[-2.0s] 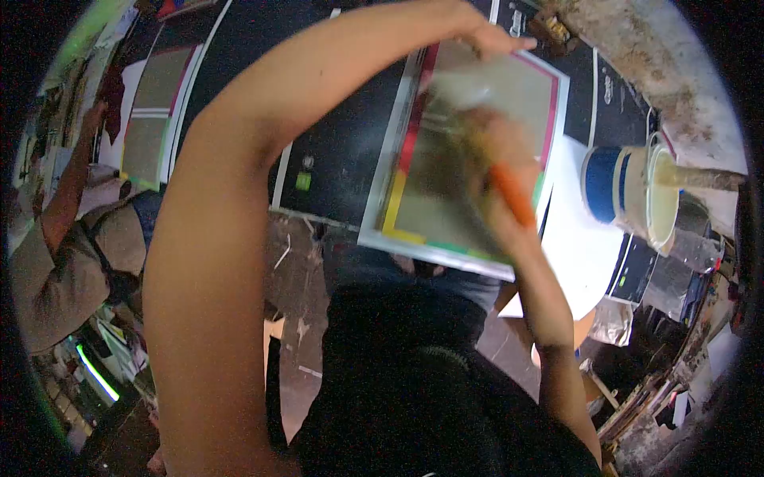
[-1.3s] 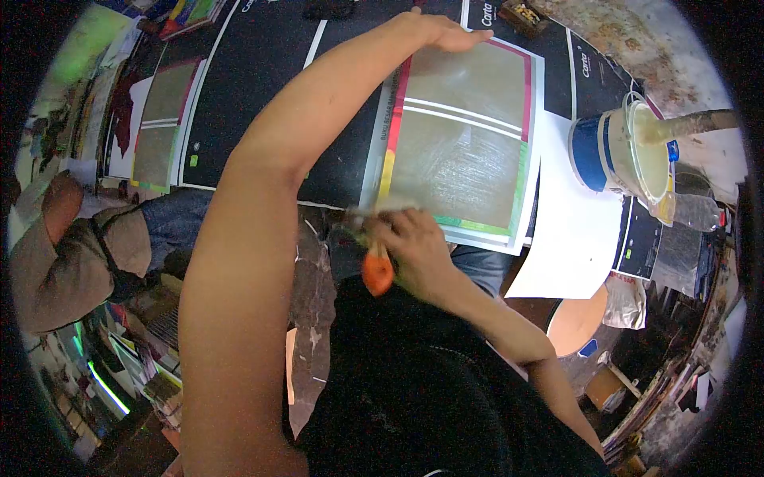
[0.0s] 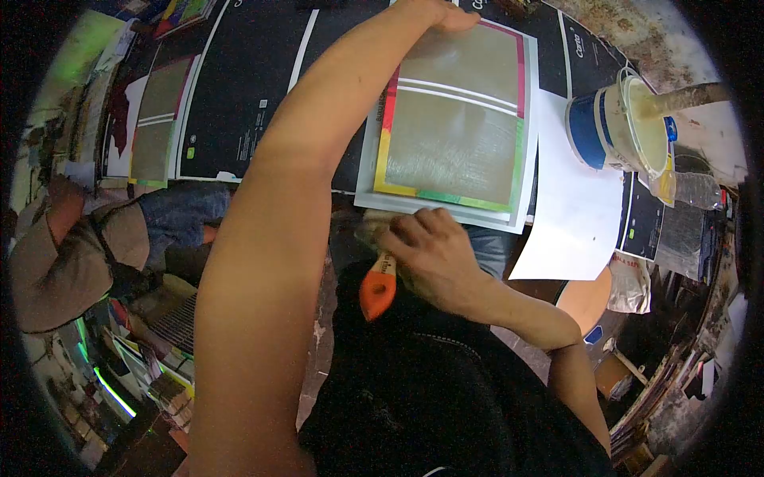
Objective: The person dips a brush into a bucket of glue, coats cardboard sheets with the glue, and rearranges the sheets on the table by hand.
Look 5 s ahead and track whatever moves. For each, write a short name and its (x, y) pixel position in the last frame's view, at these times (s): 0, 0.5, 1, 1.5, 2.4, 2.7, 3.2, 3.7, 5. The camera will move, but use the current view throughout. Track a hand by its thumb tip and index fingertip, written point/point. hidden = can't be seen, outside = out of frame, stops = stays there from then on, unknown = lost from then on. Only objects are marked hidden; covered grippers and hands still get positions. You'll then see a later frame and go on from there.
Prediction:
wide brush with orange-tipped handle: (383, 262) (402, 129) (380, 198) (461, 263) (478, 202) (575, 245) (482, 118) (619, 178) (555, 19)
left hand: (475, 17)/(454, 11) (479, 18)/(461, 15) (481, 21)/(461, 17) (475, 22)/(453, 15) (397, 218)/(401, 191) (397, 219)/(400, 191) (426, 187)/(407, 150) (420, 179)/(406, 146) (434, 170)/(417, 121)
right hand: (403, 244)/(388, 219) (404, 169)/(396, 142) (397, 195)/(389, 170) (470, 247)/(449, 229) (473, 196)/(480, 199) (568, 229)/(569, 240) (474, 134)/(479, 130) (603, 178)/(604, 179) (539, 27)/(540, 19)

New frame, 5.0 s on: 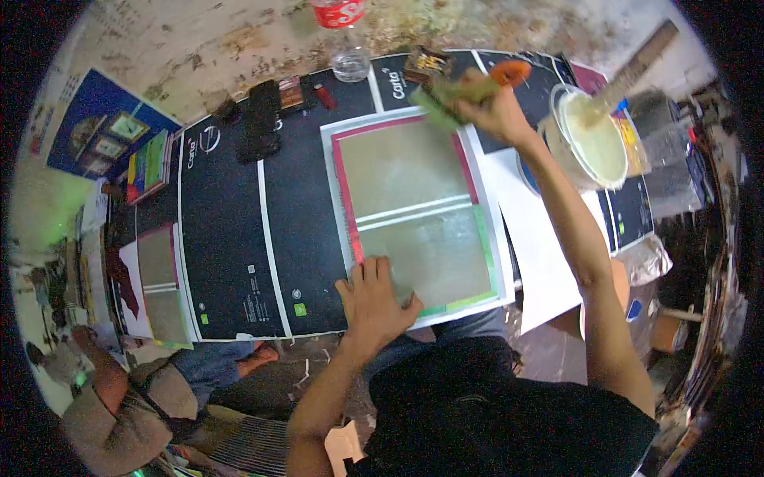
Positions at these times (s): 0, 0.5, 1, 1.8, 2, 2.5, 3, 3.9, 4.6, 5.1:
wide brush with orange-tipped handle: (469, 92) (348, 110) (337, 140) (354, 221) (354, 309) (388, 364) (448, 294) (430, 198) (402, 184) (509, 165)
left hand: (413, 299)/(383, 261) (413, 299)/(383, 260) (411, 297)/(382, 261) (370, 128)/(359, 143) (368, 130)/(356, 146) (360, 156)/(349, 151) (382, 335)/(376, 318) (411, 298)/(373, 264) (416, 295)/(372, 258) (451, 297)/(433, 261)
right hand: (458, 111)/(455, 99) (356, 122)/(353, 115) (343, 163)/(339, 152) (361, 230)/(346, 216) (364, 300)/(344, 288) (395, 370)/(375, 362) (428, 300)/(441, 294) (411, 207)/(423, 195) (393, 194)/(405, 175) (496, 179)/(497, 164)

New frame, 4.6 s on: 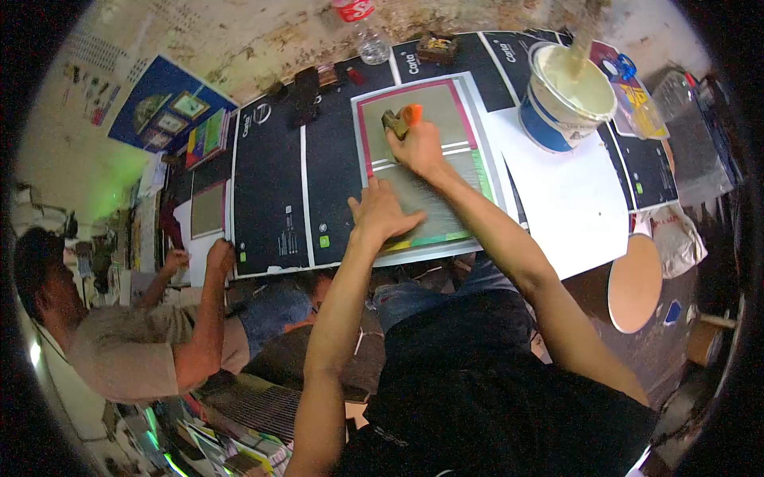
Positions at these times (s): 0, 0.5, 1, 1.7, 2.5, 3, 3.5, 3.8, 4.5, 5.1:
wide brush with orange-tipped handle: (401, 122) (480, 96) (389, 72) (350, 71) (520, 123) (549, 158) (502, 213) (522, 143) (619, 226) (388, 146)
cardboard sheet with colored border: (420, 159) (420, 159) (420, 159) (420, 159) (420, 159) (417, 157) (410, 158) (406, 162) (402, 166) (405, 171)
left hand: (418, 217)/(382, 186) (446, 215)/(430, 185) (452, 217)/(438, 190) (411, 209)/(394, 181) (404, 213)/(386, 191) (367, 156)/(361, 159) (361, 155)/(359, 161) (357, 168)/(358, 170) (355, 176)/(355, 179) (353, 184)/(357, 188)
right hand: (394, 129)/(403, 115) (469, 106)/(471, 97) (387, 83)/(386, 76) (348, 85)/(355, 77) (505, 120)/(513, 129) (534, 160)/(533, 147) (513, 214)/(505, 213) (495, 155)/(501, 151) (624, 215)/(615, 215) (372, 150)/(388, 150)

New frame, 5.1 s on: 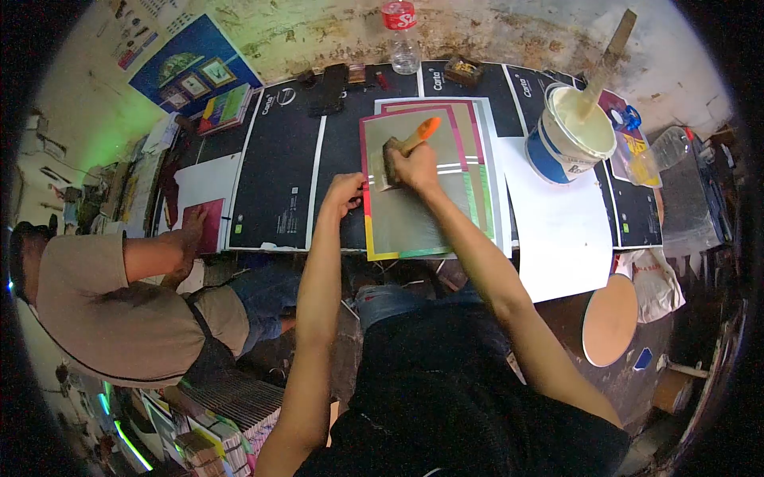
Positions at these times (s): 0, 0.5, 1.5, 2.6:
wide brush with orange-tipped handle: (407, 147) (493, 140) (460, 122) (632, 297)
cardboard sheet with colored border: (415, 174) (462, 168) (450, 171) (411, 169)
left hand: (366, 177)/(368, 181) (419, 195)/(413, 184) (405, 171)/(404, 161) (365, 156)/(362, 158)
right hand: (393, 147)/(406, 151) (480, 141)/(489, 143) (446, 125)/(455, 130) (634, 289)/(634, 289)

